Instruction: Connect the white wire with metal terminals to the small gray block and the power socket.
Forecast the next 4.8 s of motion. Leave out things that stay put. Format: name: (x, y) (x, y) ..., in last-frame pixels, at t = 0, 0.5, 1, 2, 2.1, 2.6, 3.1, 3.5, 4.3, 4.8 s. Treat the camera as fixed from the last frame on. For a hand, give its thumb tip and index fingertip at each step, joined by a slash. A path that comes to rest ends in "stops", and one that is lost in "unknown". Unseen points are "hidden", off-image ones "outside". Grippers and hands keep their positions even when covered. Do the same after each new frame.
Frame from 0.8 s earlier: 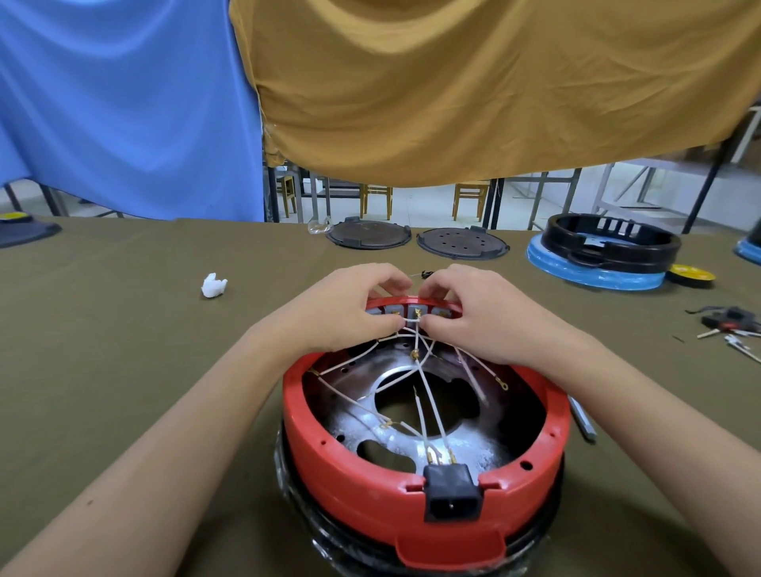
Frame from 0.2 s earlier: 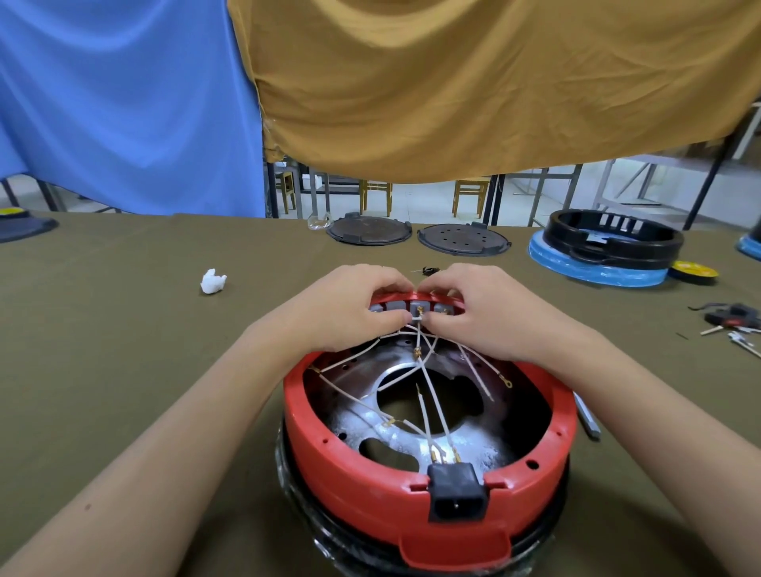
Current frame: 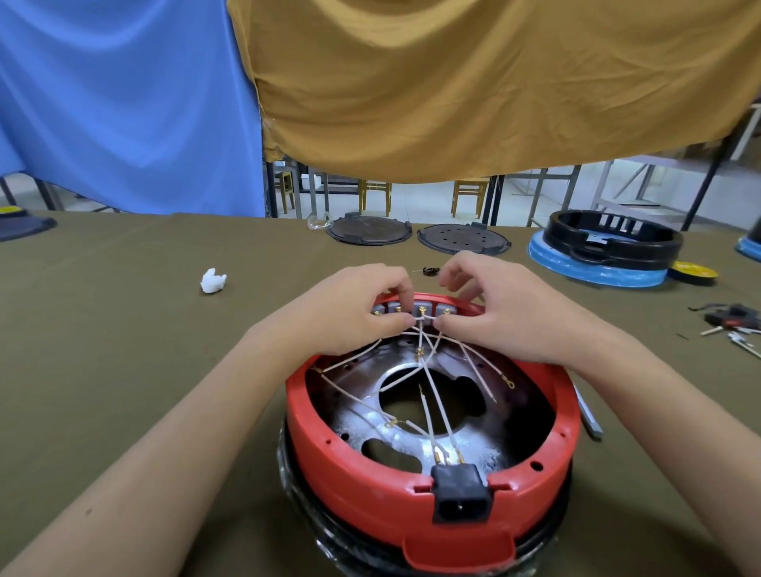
left hand: (417, 319)/(414, 306) (415, 327)/(427, 311) (418, 323)/(421, 325) stops
right hand: (430, 317)/(435, 285) (421, 327)/(427, 311) (427, 332)/(426, 320) (416, 338)/(428, 326) (417, 339)/(431, 328) (420, 340)/(427, 328) (420, 329)/(427, 327) (417, 335)/(426, 327) (426, 332)/(423, 334) (417, 323)/(421, 320)

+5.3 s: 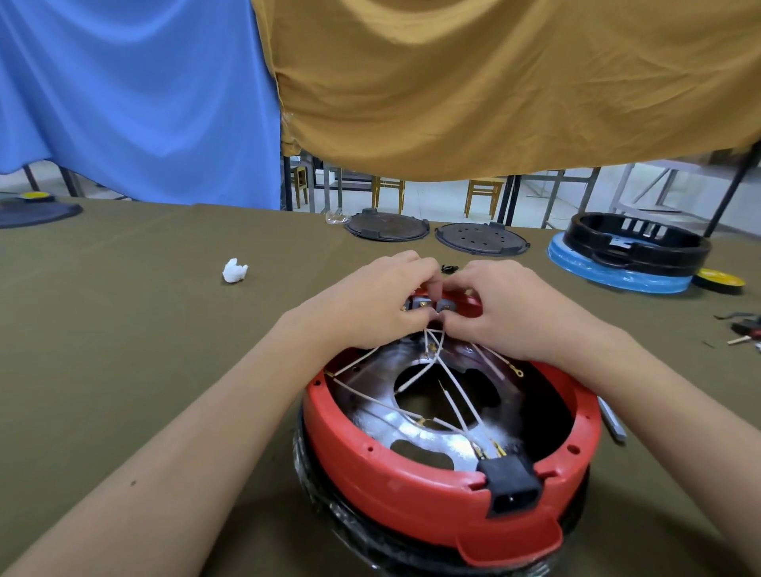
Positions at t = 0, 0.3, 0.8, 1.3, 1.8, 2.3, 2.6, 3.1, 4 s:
round red appliance housing with wiring and black base: (448, 424) (450, 423) (443, 422) (438, 419) (432, 411) (431, 410) (430, 409) (403, 335) (445, 311)
left hand: (438, 311)/(437, 299) (432, 312)/(434, 276) (431, 308)/(429, 288) (422, 310)/(420, 278) (412, 307)/(414, 280) (410, 304)/(413, 287) (408, 306)/(412, 292) (340, 273)/(330, 258) (370, 273)/(373, 254)
right hand: (434, 311)/(440, 307) (433, 313)/(432, 294) (428, 308)/(424, 301) (426, 309)/(423, 292) (424, 302)/(422, 286) (424, 302)/(425, 288) (435, 296)/(434, 273) (488, 257)/(492, 252) (512, 267)/(507, 267)

